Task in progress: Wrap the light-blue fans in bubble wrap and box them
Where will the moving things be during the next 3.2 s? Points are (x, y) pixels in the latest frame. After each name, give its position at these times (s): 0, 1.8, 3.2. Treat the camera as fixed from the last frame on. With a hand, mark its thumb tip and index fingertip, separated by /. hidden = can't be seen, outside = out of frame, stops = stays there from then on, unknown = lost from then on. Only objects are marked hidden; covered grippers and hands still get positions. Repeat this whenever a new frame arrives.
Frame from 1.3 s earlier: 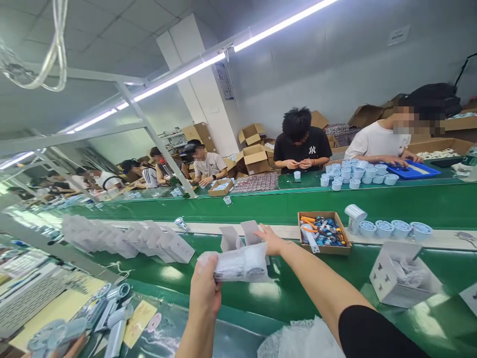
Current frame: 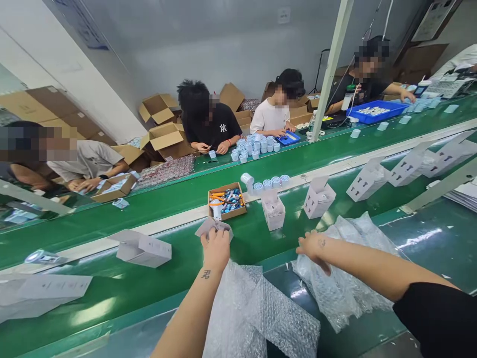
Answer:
white carton: (215, 233) (239, 227) (239, 227)
white carton: (143, 249) (175, 252) (198, 240)
bubble-wrapped light-blue fan: (322, 283) (164, 244) hidden
left hand: (221, 240)/(228, 238) (157, 249)/(162, 242) (263, 333)/(262, 317)

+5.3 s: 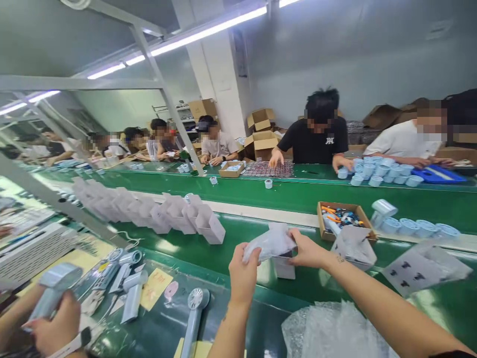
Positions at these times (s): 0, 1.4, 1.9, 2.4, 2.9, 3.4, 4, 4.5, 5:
white carton: (284, 265) (330, 253) stops
white carton: (211, 226) (211, 226) (211, 226) (211, 226) (211, 226) (211, 226) (211, 226) (211, 226) (254, 244)
bubble-wrapped light-blue fan: (268, 245) (315, 247) (315, 247) (315, 247) hidden hidden hidden hidden hidden
light-blue handheld fan: (194, 318) (194, 318) (194, 318) (225, 330) outside outside hidden (229, 273) (235, 230)
bubble wrap bag: hidden outside outside outside outside outside hidden (227, 277) (232, 229)
left hand: (256, 253)/(252, 252) outside outside outside outside outside unknown
right hand: (290, 264)/(286, 242) outside (209, 327)/(219, 319) (214, 337)/(217, 323) outside outside unknown

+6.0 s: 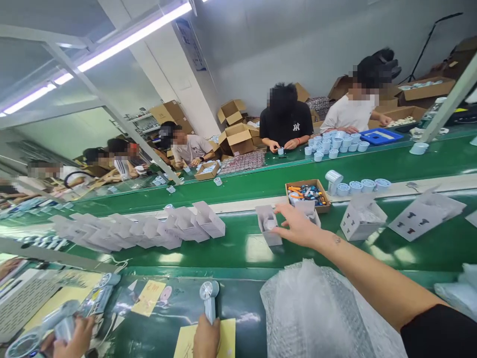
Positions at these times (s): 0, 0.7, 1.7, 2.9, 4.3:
white carton: (269, 227) (329, 221) stops
white carton: (210, 221) (210, 221) (210, 221) (210, 221) (272, 224)
light-blue handheld fan: (209, 301) outside outside (218, 268) (273, 223)
bubble wrap bag: hidden (395, 335) (427, 332) (211, 272) (274, 223)
left hand: (216, 313)/(210, 315) outside outside (198, 277)/(194, 275) outside/(345, 343)
right hand: (276, 231)/(274, 216) outside outside (246, 245)/(243, 227) (281, 242)/(273, 216)

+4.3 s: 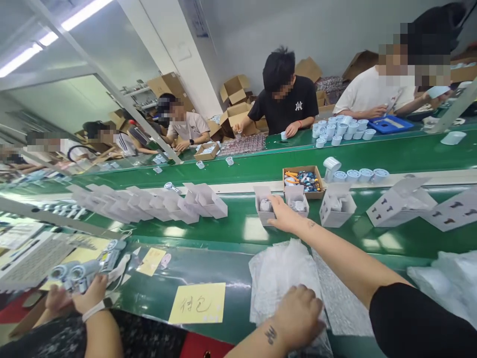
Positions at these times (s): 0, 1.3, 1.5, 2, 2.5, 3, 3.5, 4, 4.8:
white carton: (265, 207) (286, 205) stops
white carton: (211, 202) (211, 202) (211, 202) (211, 202) (225, 200) (251, 214) (264, 215) (260, 201) (276, 210)
bubble-wrapped light-blue fan: outside outside outside (338, 260) (189, 216) (239, 202) (261, 200) (264, 198) (274, 208)
bubble-wrapped light-blue fan: outside outside outside outside outside outside outside outside (376, 270)
left hand: (322, 322)/(316, 307) (275, 276)/(264, 267) (279, 269)/(272, 264) (346, 316)/(304, 256) (173, 215)/(173, 220) (240, 201)/(237, 198) (260, 198)/(257, 195) (258, 209)/(260, 209) (352, 307)/(334, 257)
right hand: (270, 222)/(265, 199) (374, 282)/(364, 268) (440, 261)/(444, 246) (344, 231)/(340, 227) (222, 215)/(217, 198) (249, 219)/(248, 209) (265, 213)/(259, 201) (281, 216)/(276, 198) (383, 243)/(376, 235)

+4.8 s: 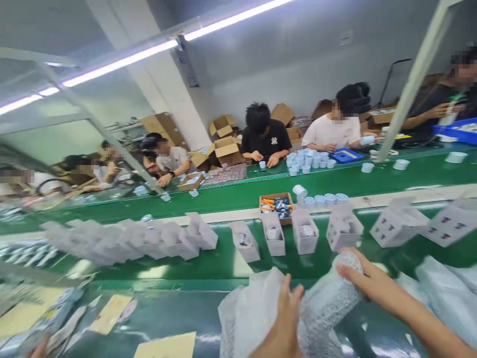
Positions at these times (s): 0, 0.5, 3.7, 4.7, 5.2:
white carton: (203, 232) (205, 232) (263, 232) stops
white carton: (181, 240) (181, 240) (202, 250) (221, 239) (216, 243)
bubble-wrapped light-blue fan: (329, 296) (146, 252) (244, 241) hidden hidden
bubble-wrapped light-blue fan: hidden hidden (166, 242) (219, 233) (212, 240)
left hand: (314, 344)/(297, 287) (138, 245)/(141, 247) (159, 241)/(160, 241) (204, 282)/(206, 282) (201, 333)/(195, 323)
right hand: (337, 268)/(335, 260) (195, 253)/(200, 228) (207, 247)/(201, 230) (227, 241)/(224, 227) (220, 253)/(221, 237)

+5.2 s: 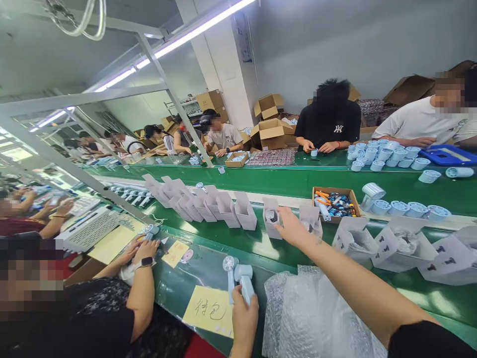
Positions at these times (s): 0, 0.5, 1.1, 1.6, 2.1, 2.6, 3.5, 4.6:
white carton: (273, 220) (306, 221) stops
white carton: (245, 212) (245, 212) (245, 212) (245, 212) (245, 212) (245, 212) (245, 212) (272, 226)
bubble-wrapped light-blue fan: (272, 216) (290, 217) hidden hidden hidden hidden hidden hidden
light-blue handheld fan: (245, 283) outside outside outside outside outside (334, 307) (259, 199)
bubble wrap bag: hidden outside outside outside outside outside (332, 303) (256, 198)
left hand: (251, 294)/(245, 284) outside outside outside outside outside (313, 274)/(310, 270) (248, 188)/(247, 192)
right hand: (275, 231)/(275, 215) (457, 291)/(455, 286) outside outside outside outside (325, 262)/(315, 262) (277, 220)/(272, 203)

